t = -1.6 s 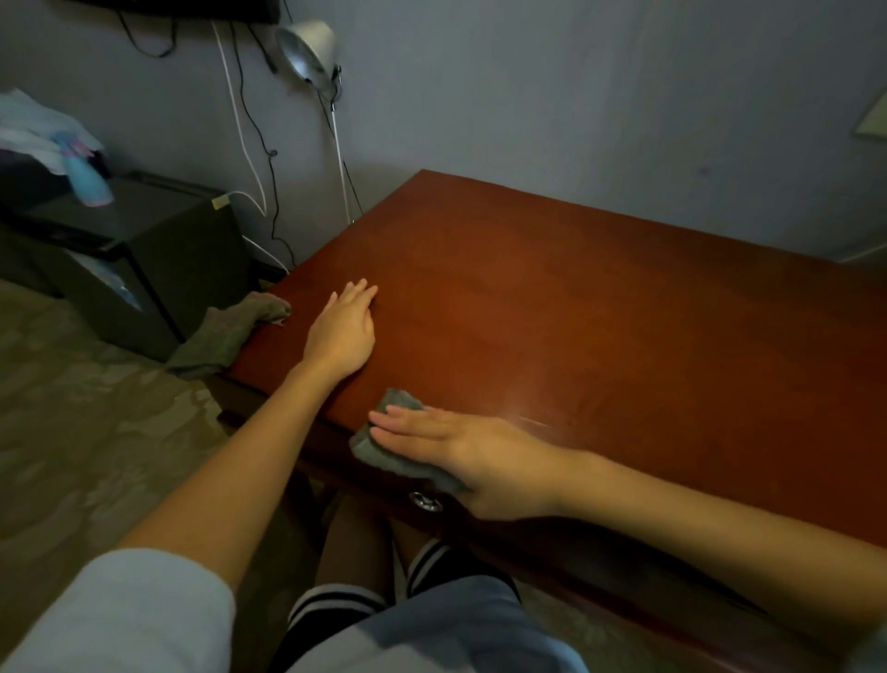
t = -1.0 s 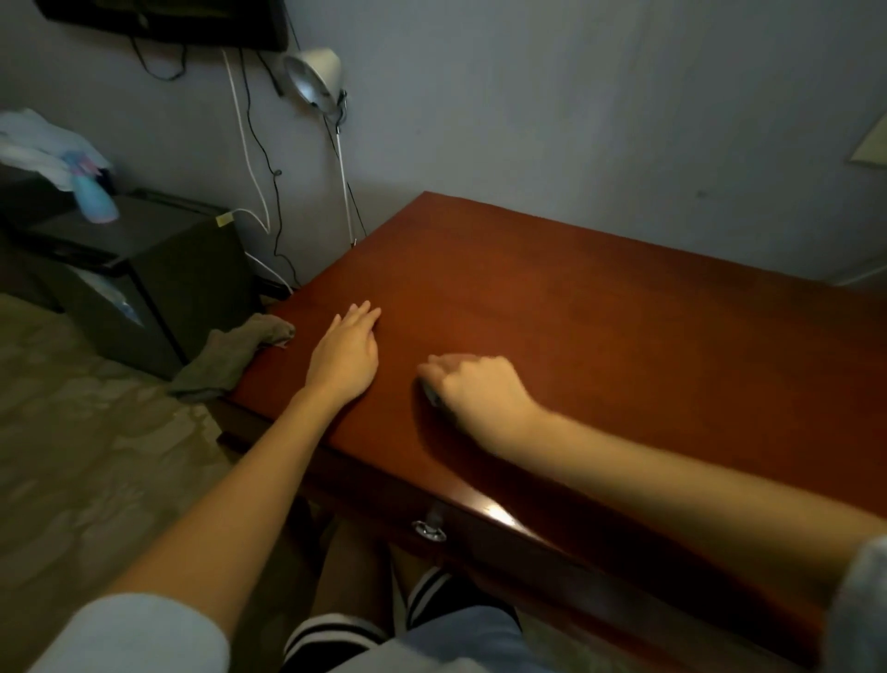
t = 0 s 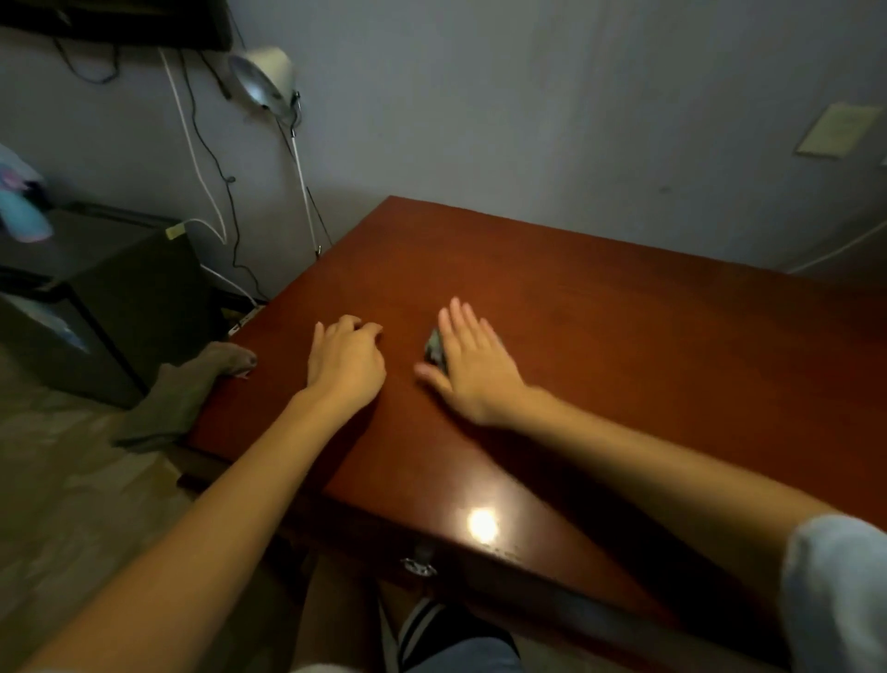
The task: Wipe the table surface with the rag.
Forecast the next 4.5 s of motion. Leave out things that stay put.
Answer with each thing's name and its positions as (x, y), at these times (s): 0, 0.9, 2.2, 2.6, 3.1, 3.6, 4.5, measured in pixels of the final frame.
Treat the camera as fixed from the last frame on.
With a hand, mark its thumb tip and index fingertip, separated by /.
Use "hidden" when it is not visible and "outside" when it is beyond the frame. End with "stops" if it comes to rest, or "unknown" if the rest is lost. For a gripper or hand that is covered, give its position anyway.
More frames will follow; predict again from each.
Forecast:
small folded gray-green rag: (448, 354) (506, 382) (495, 336) (515, 253) (519, 278) (504, 231) (531, 223)
left hand: (370, 339)/(373, 315) (516, 373)/(513, 330) (518, 340)/(511, 298) (525, 257)/(520, 231) (530, 279)/(533, 252) (514, 236)/(509, 216) (543, 230)/(527, 204)
right hand: (418, 360)/(447, 307) (562, 320)/(563, 294) (564, 306)/(569, 280) (584, 266)/(599, 247) (586, 266)/(599, 250) (584, 267)/(597, 250) (585, 266)/(601, 243)

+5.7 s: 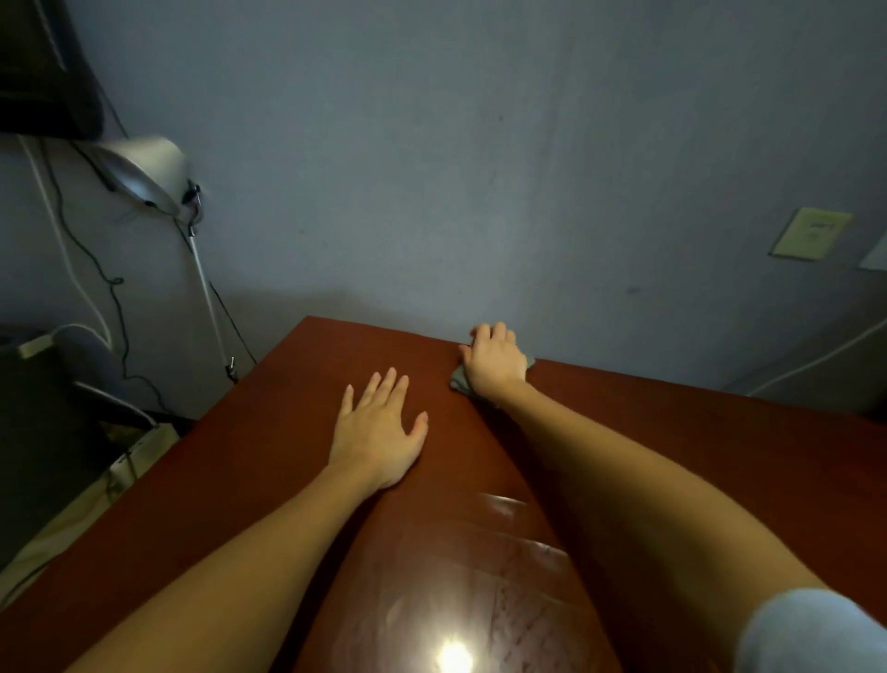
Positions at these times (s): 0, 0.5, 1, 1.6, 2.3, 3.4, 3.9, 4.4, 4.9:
small folded gray-green rag: (488, 375) (510, 408) (474, 401) (480, 411) (490, 480) (486, 459) (514, 485) outside outside
left hand: (424, 406)/(404, 365) (426, 406)/(404, 366) (418, 404)/(404, 366) (414, 404)/(401, 368) (410, 403)/(401, 368) (393, 400)/(391, 360) (349, 579)/(349, 508) (318, 629)/(319, 550) outside/(311, 580)
right hand: (463, 345)/(480, 336) (473, 385)/(472, 353) (442, 384)/(437, 349) (436, 390)/(439, 356) (441, 452)/(446, 403) (452, 428)/(470, 390) (477, 460)/(496, 419) (521, 628)/(520, 541) outside

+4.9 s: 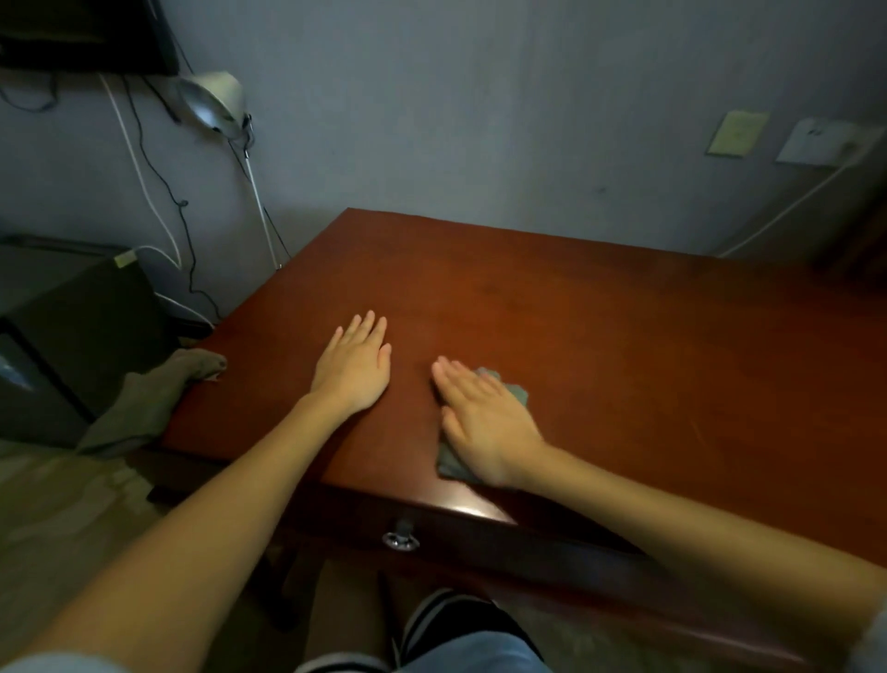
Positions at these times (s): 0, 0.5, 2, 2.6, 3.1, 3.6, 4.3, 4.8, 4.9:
small folded gray-green rag: (480, 426) (431, 443) (553, 389) (608, 427) (589, 454) (553, 424) (588, 361) (550, 338) (572, 328)
left hand: (385, 340)/(379, 311) (384, 340)/(380, 313) (385, 340)/(377, 314) (483, 348)/(472, 318) (479, 346)/(473, 317) (478, 346)/(472, 316) (483, 343)/(477, 308) (475, 322)/(473, 306) (476, 310)/(473, 288)
right hand: (445, 406)/(435, 358) (393, 413)/(403, 365) (522, 356)/(529, 323) (572, 392)/(567, 353) (559, 418)/(547, 366) (527, 402)/(507, 355) (559, 331)/(554, 302) (524, 318)/(511, 292) (546, 306)/(539, 282)

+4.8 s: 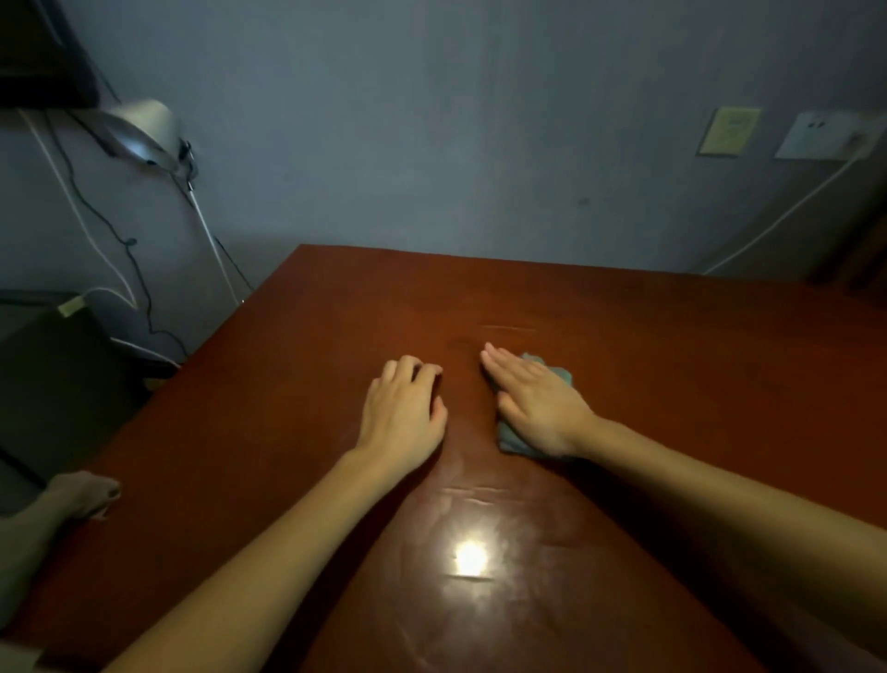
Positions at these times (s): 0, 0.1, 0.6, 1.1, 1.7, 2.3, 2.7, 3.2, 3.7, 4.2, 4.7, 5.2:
small folded gray-green rag: (532, 408) (558, 389) (527, 345) (502, 318) (489, 288) (517, 285) (604, 298) (601, 335) (539, 310) (577, 311) (625, 352) (681, 469)
left hand: (440, 395)/(438, 370) (442, 377)/(438, 346) (466, 319)/(458, 293) (471, 323)/(461, 292) (467, 319)/(461, 291) (468, 319)/(463, 291) (468, 317)/(461, 289) (470, 318)/(463, 292) (468, 319)/(462, 292) (469, 319)/(460, 289) (491, 388)/(481, 349) (534, 458)/(522, 406)
right hand: (498, 390)/(484, 348) (526, 367)/(516, 331) (499, 328)/(491, 295) (475, 300)/(473, 275) (465, 273)/(468, 253) (491, 267)/(500, 250) (577, 276)/(583, 257) (573, 318)/(565, 289) (512, 296)/(515, 271) (548, 290)/(556, 268) (591, 327)/(599, 300) (635, 438)/(627, 388)

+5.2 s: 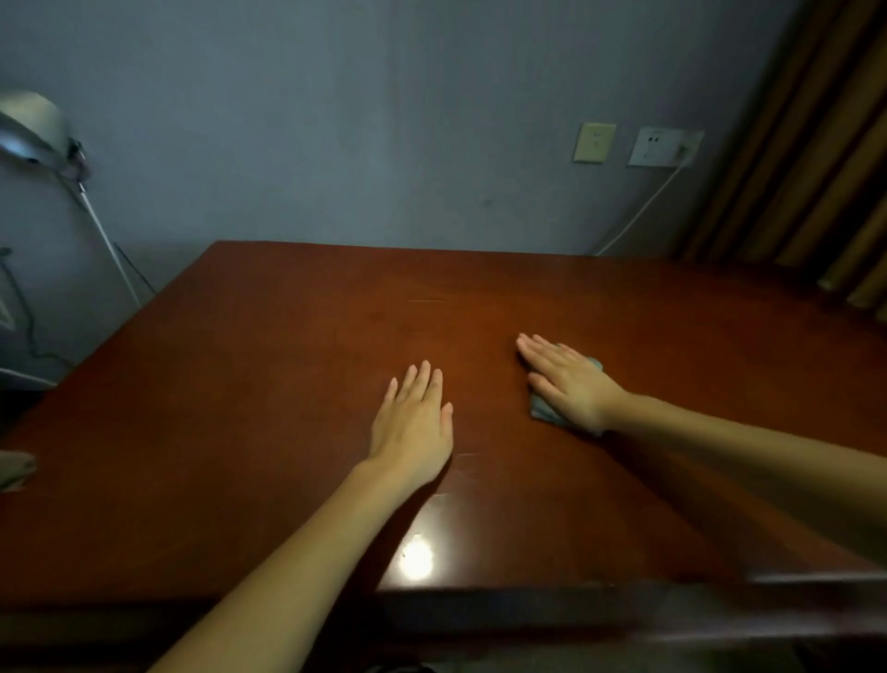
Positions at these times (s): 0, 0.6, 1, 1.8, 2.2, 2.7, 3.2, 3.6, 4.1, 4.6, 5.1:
small folded gray-green rag: (564, 393) (545, 414) (510, 463) (625, 490) (575, 518) (559, 420) (566, 354) (606, 356) (584, 337) (548, 316) (494, 276)
left hand: (448, 394)/(437, 356) (454, 410)/(439, 363) (441, 403)/(438, 364) (443, 406)/(437, 369) (442, 409)/(434, 372) (517, 414)/(506, 369) (504, 373)/(489, 336) (492, 327)/(476, 296) (497, 323)/(483, 295) (490, 305)/(467, 277) (489, 302)/(467, 275)
right hand: (528, 372)/(521, 336) (517, 405)/(503, 365) (461, 463)/(461, 402) (575, 478)/(562, 416) (524, 544)/(501, 460) (523, 430)/(508, 362) (530, 337)/(536, 310) (575, 344)/(567, 306) (554, 325)/(544, 291) (525, 303)/(512, 279) (474, 265)/(471, 250)

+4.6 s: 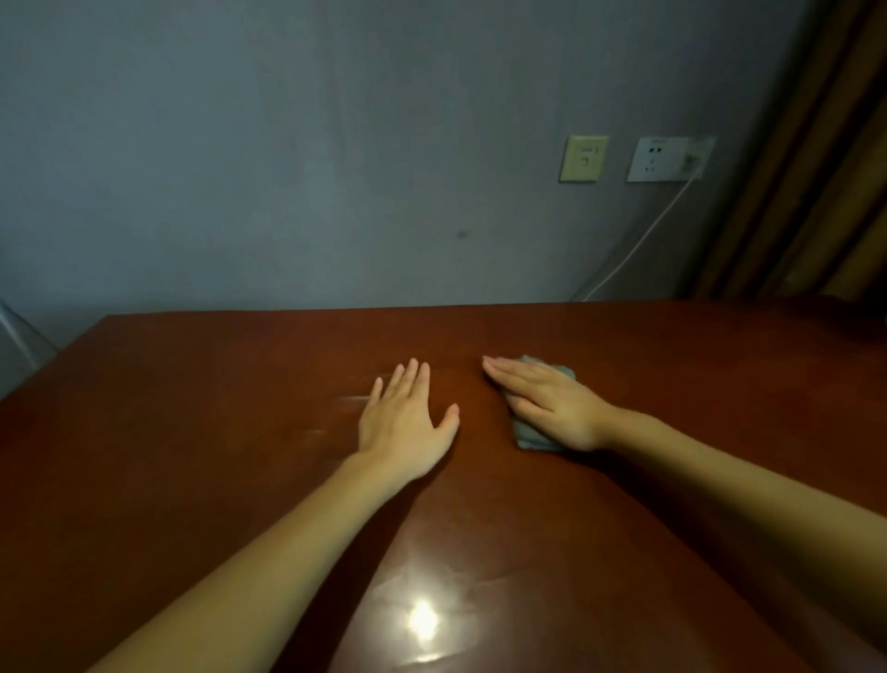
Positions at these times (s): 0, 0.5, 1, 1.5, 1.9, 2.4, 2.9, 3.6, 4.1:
small folded gray-green rag: (539, 407) (468, 338) (502, 322) (594, 348) (533, 356) (669, 331) (592, 365) (613, 375) (580, 384)
left hand: (457, 397)/(425, 353) (456, 391)/(427, 348) (457, 390)/(427, 346) (455, 391)/(427, 351) (453, 392)/(427, 353) (564, 399)/(532, 354) stops
right hand: (506, 389)/(487, 353) (439, 327)/(438, 305) (478, 303)/(481, 285) (562, 332)/(553, 308) (500, 345)/(494, 316) (619, 311)/(676, 296) (571, 346)/(560, 321) (585, 357)/(566, 331) (550, 365)/(538, 332)

